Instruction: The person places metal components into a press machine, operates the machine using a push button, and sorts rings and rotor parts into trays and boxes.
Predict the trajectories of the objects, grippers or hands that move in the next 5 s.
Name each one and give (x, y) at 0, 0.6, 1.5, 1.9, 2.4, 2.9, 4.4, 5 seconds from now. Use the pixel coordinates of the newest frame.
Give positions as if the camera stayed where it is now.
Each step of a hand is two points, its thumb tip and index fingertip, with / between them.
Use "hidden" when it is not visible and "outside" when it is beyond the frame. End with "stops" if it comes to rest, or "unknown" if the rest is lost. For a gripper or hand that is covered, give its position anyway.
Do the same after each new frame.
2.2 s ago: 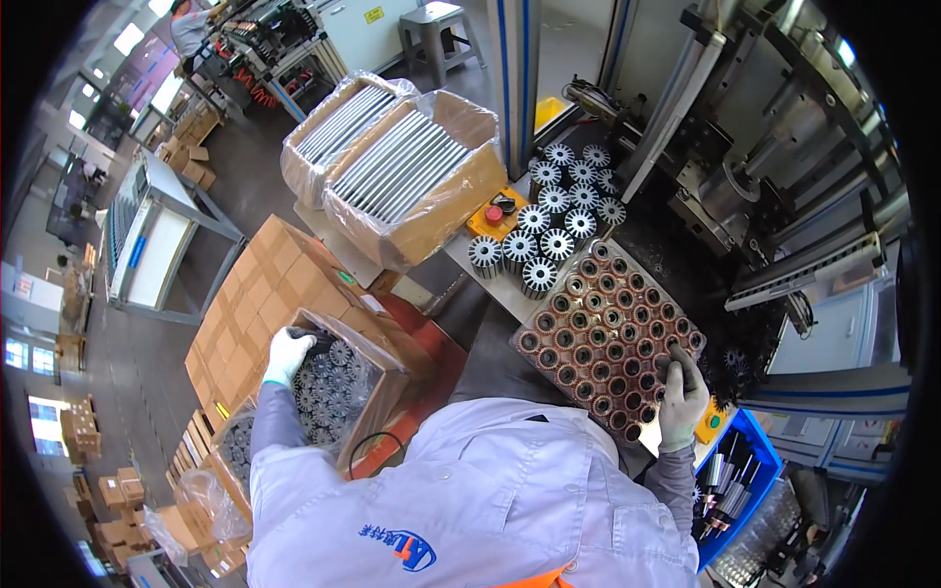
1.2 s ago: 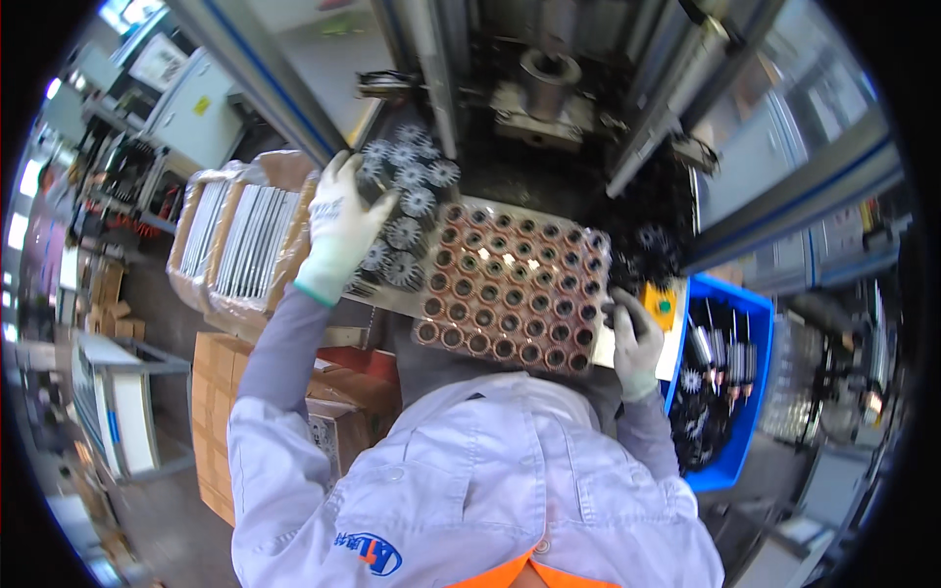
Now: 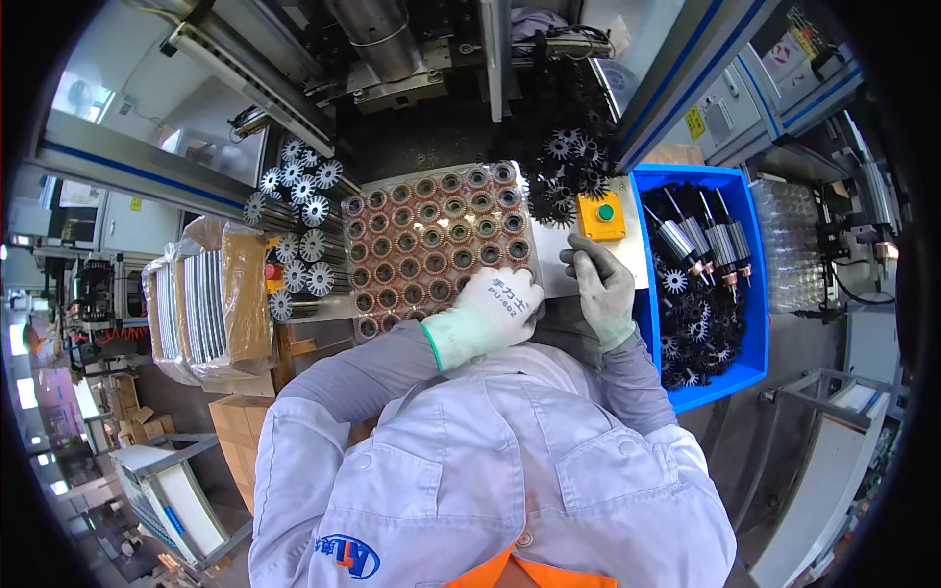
assembled rotor with shaft: hidden hidden hidden (413, 51) (377, 29) (541, 263) (676, 244) (676, 244)
copper commutator ring: hidden (534, 284) (442, 236) (401, 220) (373, 215) (372, 211) (406, 77) (399, 59)
left hand: (529, 320)/(524, 301) (532, 320)/(523, 311) (458, 236)/(452, 232) (407, 216)/(413, 219) (371, 213)/(383, 217) (368, 206)/(383, 208) (395, 91)/(400, 86) (402, 61)/(394, 56)
right hand: (579, 256)/(571, 239) (552, 279)/(548, 267) (475, 226)/(476, 219) (392, 65)/(423, 36) (358, 50)/(376, 32) (550, 297)/(541, 256) (652, 268)/(650, 257) (548, 223)/(539, 213)

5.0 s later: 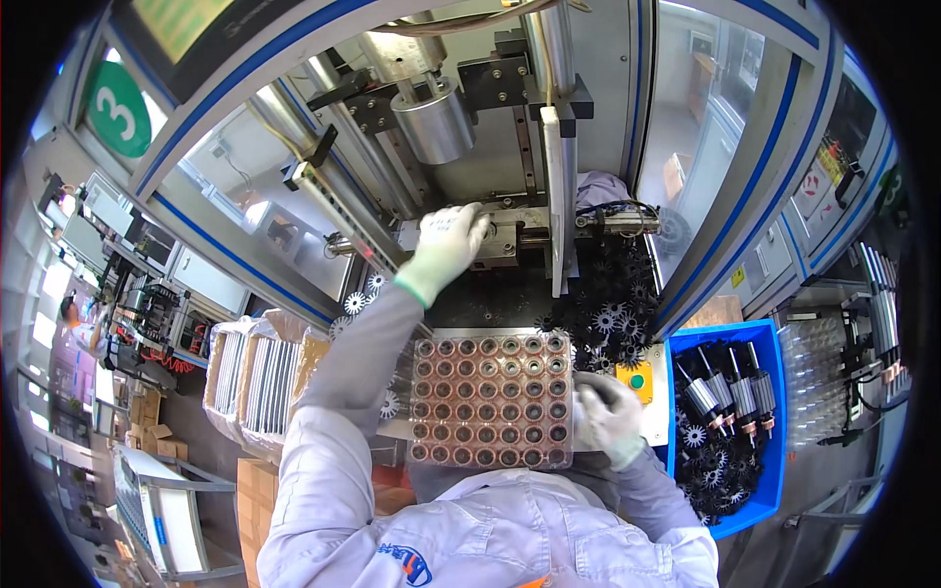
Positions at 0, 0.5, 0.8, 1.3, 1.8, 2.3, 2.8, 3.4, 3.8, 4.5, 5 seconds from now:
slotted steel rotor core: (349, 333) (349, 333) (349, 333) (349, 333) (349, 333) (347, 318) (362, 323) (457, 176) (451, 167) (439, 169) (450, 171)
black star-shaped end insulator: hidden hidden hidden (637, 299) (494, 333) (463, 176) (467, 198) hidden hidden hidden hidden
left hand: (481, 230)/(474, 221) (514, 379)/(521, 352) (486, 368)/(483, 337) (386, 375)/(382, 350) (481, 349)/(479, 331) (368, 326)/(347, 301) (371, 329)/(355, 299) (454, 162)/(444, 129) (451, 159)/(439, 128) (445, 174)/(438, 138) (449, 165)/(437, 132)
right hand: (583, 391)/(577, 381) (456, 453)/(475, 449) (497, 415)/(509, 411) (635, 306)/(633, 290) (501, 325)/(499, 329) (475, 177)/(475, 165) (487, 229)/(495, 209) (652, 369)/(647, 357) (630, 351)/(634, 331) (618, 346)/(616, 333) (626, 353)/(624, 339)

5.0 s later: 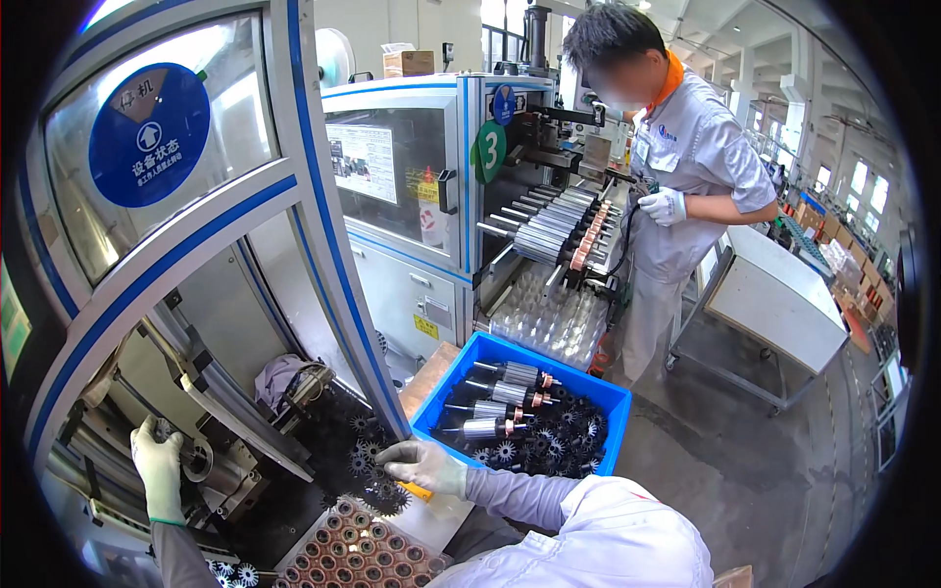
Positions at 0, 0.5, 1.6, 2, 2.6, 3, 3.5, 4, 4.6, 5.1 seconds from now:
black star-shaped end insulator: (382, 463) (391, 464) (198, 462) (207, 423) (200, 455) stops
steel shaft: hidden hidden hidden hidden hidden hidden hidden (221, 535) (133, 436) (134, 411)
left hand: (172, 442)/(148, 419) (180, 446)/(165, 432) unknown
right hand: (386, 470)/(378, 462) (399, 471)/(389, 458) (198, 458)/(194, 443) (203, 411)/(197, 396) (335, 510)/(314, 491) (408, 478)/(393, 464) (409, 483)/(395, 471) (409, 483)/(394, 472) (428, 480)/(413, 470) (429, 476)/(415, 465)

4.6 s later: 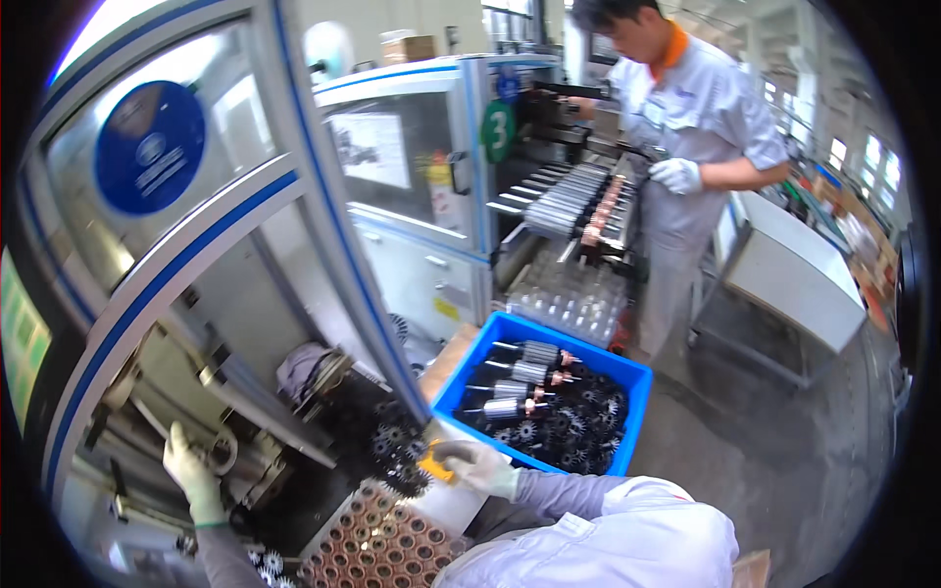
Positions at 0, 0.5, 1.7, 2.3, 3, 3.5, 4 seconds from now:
steel shaft: (159, 426) (160, 402) (153, 398) (175, 376) (168, 406) stops
left hand: (173, 424)/(189, 438) (152, 391)/(167, 408) (144, 379)/(156, 383) (165, 368)/(164, 372) (232, 519)/(220, 509) outside outside
right hand: (450, 461)/(435, 451) (451, 457)/(437, 446) (461, 463)/(447, 456) (476, 445)/(464, 437) (455, 446)/(446, 438) (448, 452)/(443, 444) (442, 453)/(437, 444)

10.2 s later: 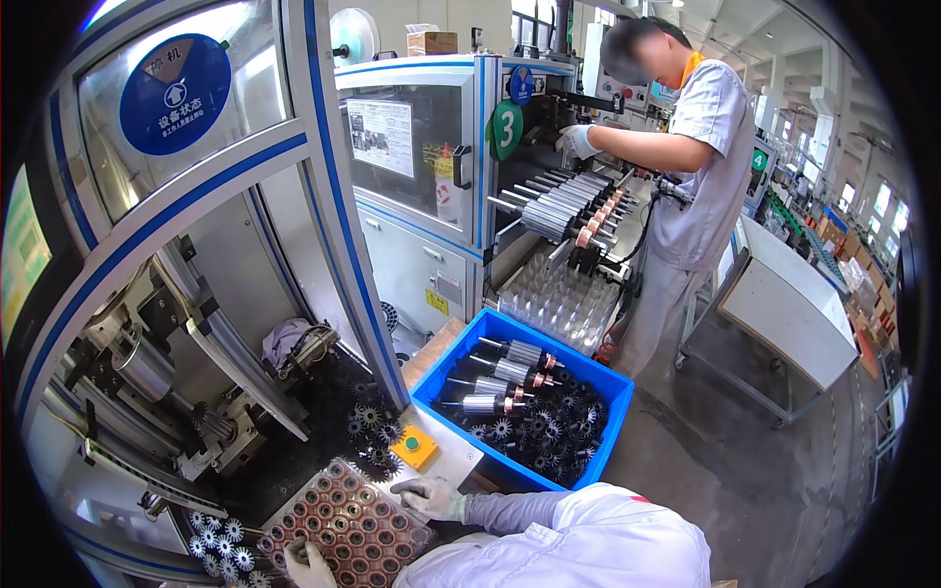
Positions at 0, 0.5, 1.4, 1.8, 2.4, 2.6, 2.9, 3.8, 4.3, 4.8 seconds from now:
slotted steel rotor core: (215, 425) (215, 425) (215, 425) (215, 425) (223, 414) (197, 398) (257, 466) (529, 228) hidden hidden
copper commutator ring: hidden hidden hidden hidden hidden (219, 426) (302, 486) hidden hidden hidden
black star-shaped end insulator: hidden hidden (198, 413) (198, 413) (211, 409) (184, 390) (230, 460) hidden hidden hidden
steel shaft: hidden hidden (187, 396) (187, 396) (202, 391) (203, 410) (209, 446) (489, 212) hidden hidden
copper commutator ring: hidden hidden hidden hidden hidden hidden hidden (404, 544) (334, 539) (227, 434)
left hand: (312, 544)/(296, 542) (311, 545)/(294, 543) outside outside (329, 547)/(320, 544) (322, 544)/(315, 543) (330, 550)/(323, 546) (419, 556)/(407, 552) (352, 533)/(354, 541) (233, 432)/(224, 439)
right hand: (404, 496)/(392, 491) (403, 496)/(392, 490) (418, 481)/(409, 478) (379, 475)/(370, 470) (218, 431)/(227, 406) (195, 410)/(197, 395) (259, 470)/(263, 461) (523, 246)/(539, 221) (519, 247)/(531, 216) (455, 450)/(447, 442)

